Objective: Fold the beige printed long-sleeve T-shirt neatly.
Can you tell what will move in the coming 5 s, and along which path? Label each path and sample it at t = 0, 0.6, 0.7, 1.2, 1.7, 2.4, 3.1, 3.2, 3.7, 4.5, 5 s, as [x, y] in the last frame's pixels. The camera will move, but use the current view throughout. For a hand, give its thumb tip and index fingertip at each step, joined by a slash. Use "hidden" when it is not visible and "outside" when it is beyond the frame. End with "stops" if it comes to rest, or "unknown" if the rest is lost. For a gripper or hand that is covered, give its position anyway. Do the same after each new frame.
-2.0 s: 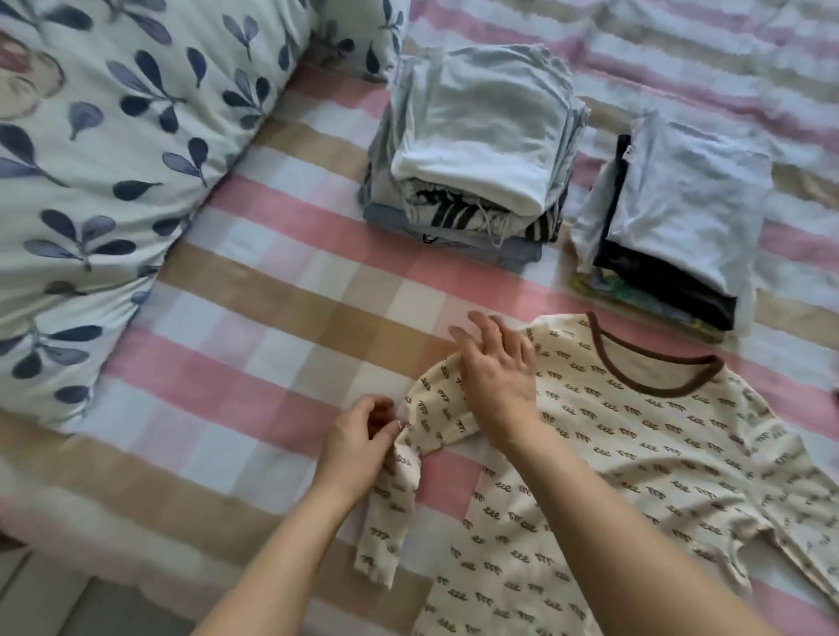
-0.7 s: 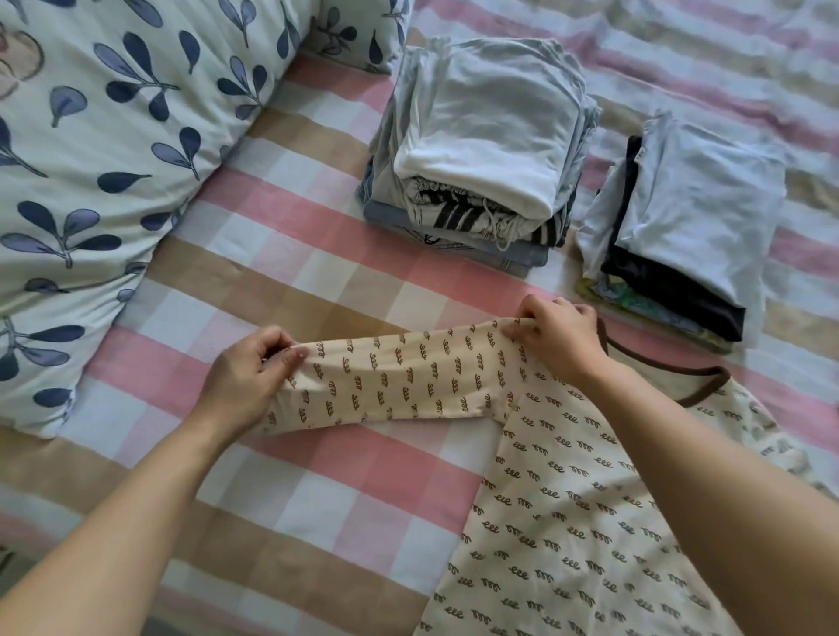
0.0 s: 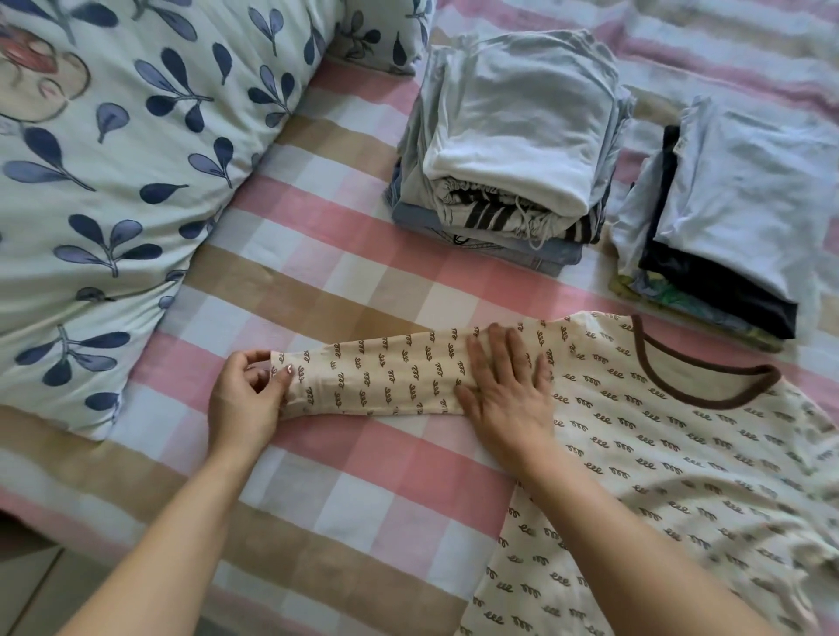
beige printed long-sleeve T-shirt: [655, 505] [677, 530] [691, 538] [683, 528] [662, 510] [717, 530] outside outside outside [654, 522] [647, 527]
left hand: [287, 368]/[272, 354] [404, 381]/[413, 338] [434, 390]/[447, 345] [593, 380]/[604, 349] [666, 404]/[666, 360] outside outside outside outside [548, 374]/[536, 356] [525, 460]/[537, 480]
right hand: [458, 382]/[474, 331] [407, 357]/[398, 367] [472, 362]/[454, 384] [825, 432]/[806, 460] [704, 436]/[713, 396] outside outside outside outside [755, 466]/[776, 429] [770, 598]/[780, 617]

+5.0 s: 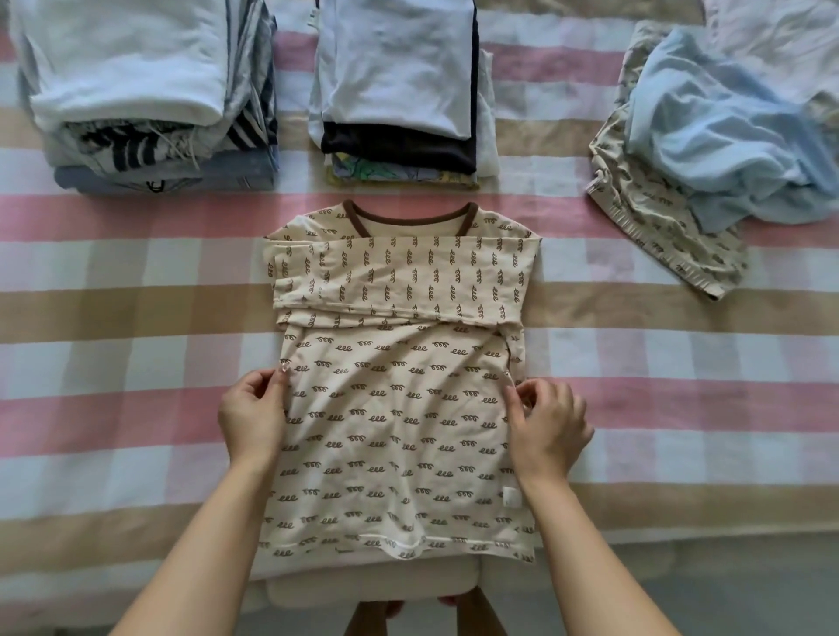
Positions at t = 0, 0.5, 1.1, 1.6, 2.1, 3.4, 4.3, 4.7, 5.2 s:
beige printed long-sleeve T-shirt: [400, 374] [404, 376] [407, 374] [410, 376] [412, 366] [411, 292] [421, 328] [430, 384] [419, 392]
left hand: [282, 365]/[292, 377] [285, 400]/[287, 408] [272, 503]/[270, 505] [262, 512]/[252, 514] [264, 519]/[289, 509] [276, 219]/[277, 232] [298, 384]/[301, 391] [306, 449]/[307, 457] [503, 367]/[507, 356]
right hand: [504, 384]/[518, 393] [526, 424]/[548, 423] [537, 528]/[546, 520] [514, 558]/[538, 522] [557, 507]/[550, 499] [536, 212]/[531, 237] [536, 376]/[540, 381] [543, 440]/[550, 455] [564, 439]/[566, 434]

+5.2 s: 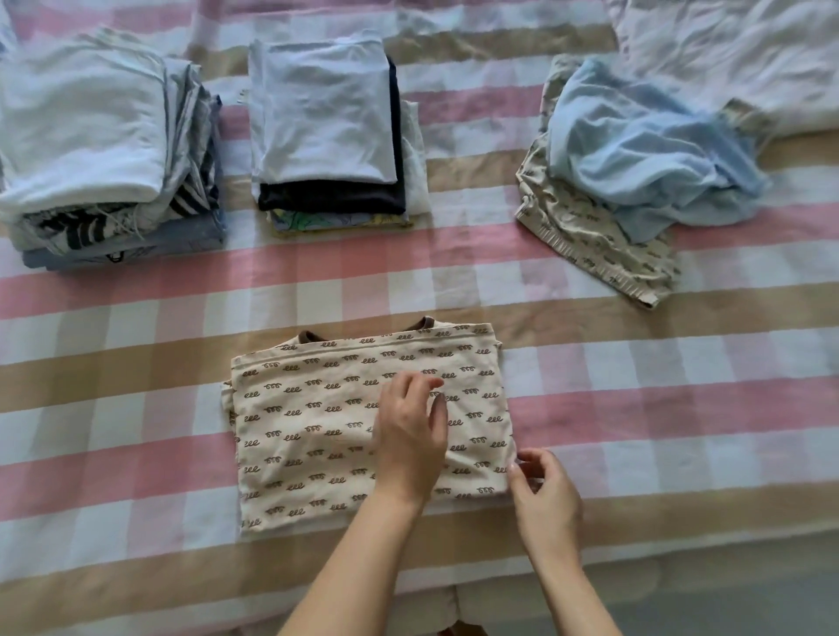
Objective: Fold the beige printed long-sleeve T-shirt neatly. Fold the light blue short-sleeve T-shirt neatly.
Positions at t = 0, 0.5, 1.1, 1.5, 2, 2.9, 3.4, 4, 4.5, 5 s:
beige printed long-sleeve T-shirt: [364, 426] [368, 419] [316, 419] [288, 429] [295, 428] [302, 76] [321, 105] stops
light blue short-sleeve T-shirt: [649, 151] [649, 151] [649, 151] [649, 151] [649, 151] [649, 151] [649, 151] [649, 151] [639, 151] [624, 138]
left hand: [435, 396]/[437, 384] [497, 343]/[484, 338] [284, 341]/[287, 343] [224, 377]/[214, 381] [249, 426]/[243, 432] [256, 29]/[246, 19] [289, 125]/[258, 116] [455, 157]/[454, 159] [576, 173]/[585, 157] [554, 130]/[567, 119]
right hand: [509, 461]/[509, 456] [500, 462]/[505, 467] [308, 542]/[297, 532] [246, 540]/[227, 523] [342, 419]/[367, 403] [345, 41]/[347, 56] [360, 118]/[365, 131] [516, 157]/[515, 166] [627, 206]/[632, 174] [653, 120]/[639, 151]

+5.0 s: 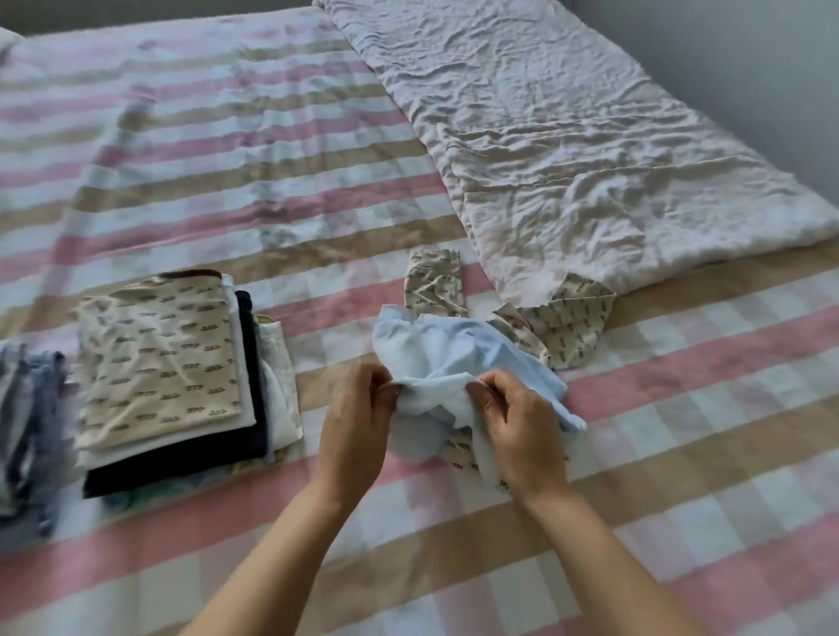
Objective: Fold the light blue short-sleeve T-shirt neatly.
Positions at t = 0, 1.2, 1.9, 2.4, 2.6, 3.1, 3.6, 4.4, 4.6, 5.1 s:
light blue short-sleeve T-shirt: [459, 374] outside [225, 614] outside [211, 633] outside outside outside outside outside
left hand: [386, 383]/[388, 386] outside [157, 563]/[160, 560] outside/[120, 622] outside outside outside outside outside outside
right hand: [469, 379]/[471, 396] outside [318, 494]/[311, 482] [248, 617]/[286, 576] outside outside outside [338, 607]/[340, 604] [385, 572]/[389, 569] outside

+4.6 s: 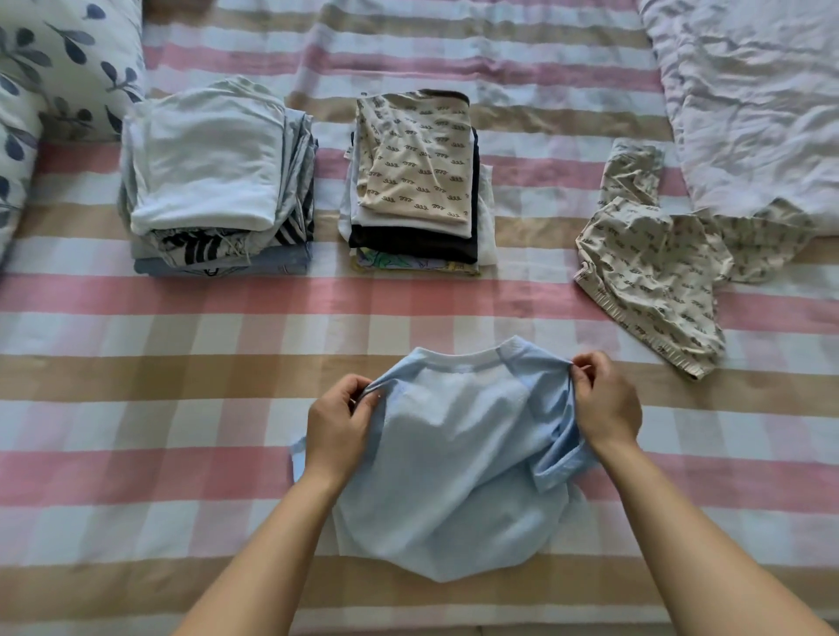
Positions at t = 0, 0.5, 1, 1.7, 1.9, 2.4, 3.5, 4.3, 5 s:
light blue short-sleeve T-shirt: [452, 456] [458, 463] [501, 475] [514, 483] [536, 476] [626, 455] [432, 510] [416, 419] [419, 422]
left hand: [374, 388]/[378, 397] [428, 426]/[435, 425] [508, 414]/[523, 416] [534, 384]/[542, 381] [538, 361]/[545, 361] [398, 297]/[415, 295] [308, 337]/[311, 338] [311, 309]/[307, 328] [244, 326]/[243, 333]
right hand: [575, 362]/[574, 364] [464, 403]/[460, 413] [550, 451]/[540, 451] [608, 510]/[599, 519] [638, 501]/[627, 507] [792, 409]/[785, 389] [547, 322]/[538, 331] [514, 292]/[506, 300] [591, 299]/[590, 307]

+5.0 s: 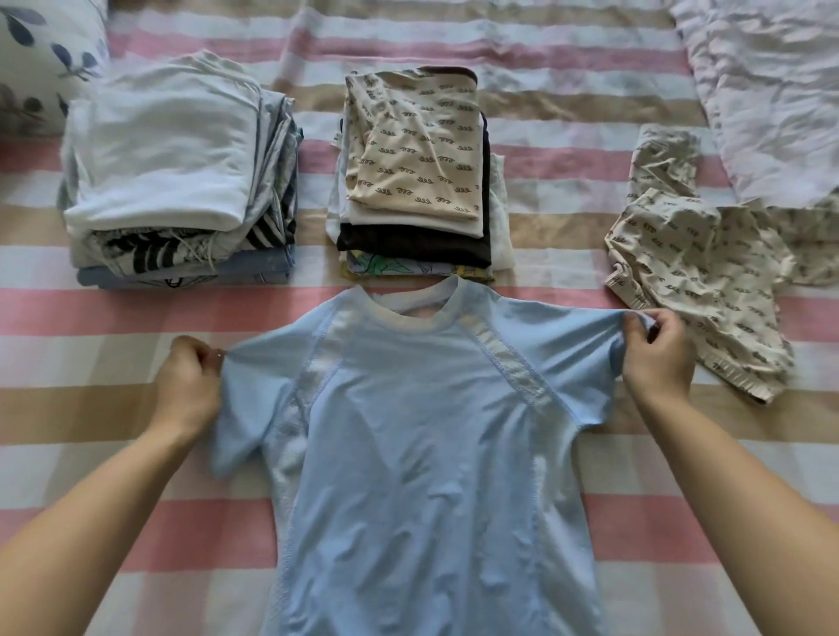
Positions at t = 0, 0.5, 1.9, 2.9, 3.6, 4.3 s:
light blue short-sleeve T-shirt: [426, 466] [429, 455] [447, 499] [450, 508] [435, 501] [430, 485]
left hand: [210, 348]/[210, 355] [238, 370]/[225, 386] [287, 614]/[280, 621] outside [241, 484]/[225, 476] [239, 381]/[230, 378]
right hand: [632, 308]/[630, 317] [625, 350]/[644, 334] [642, 625]/[655, 621] outside [441, 457]/[424, 448] [334, 322]/[351, 317]

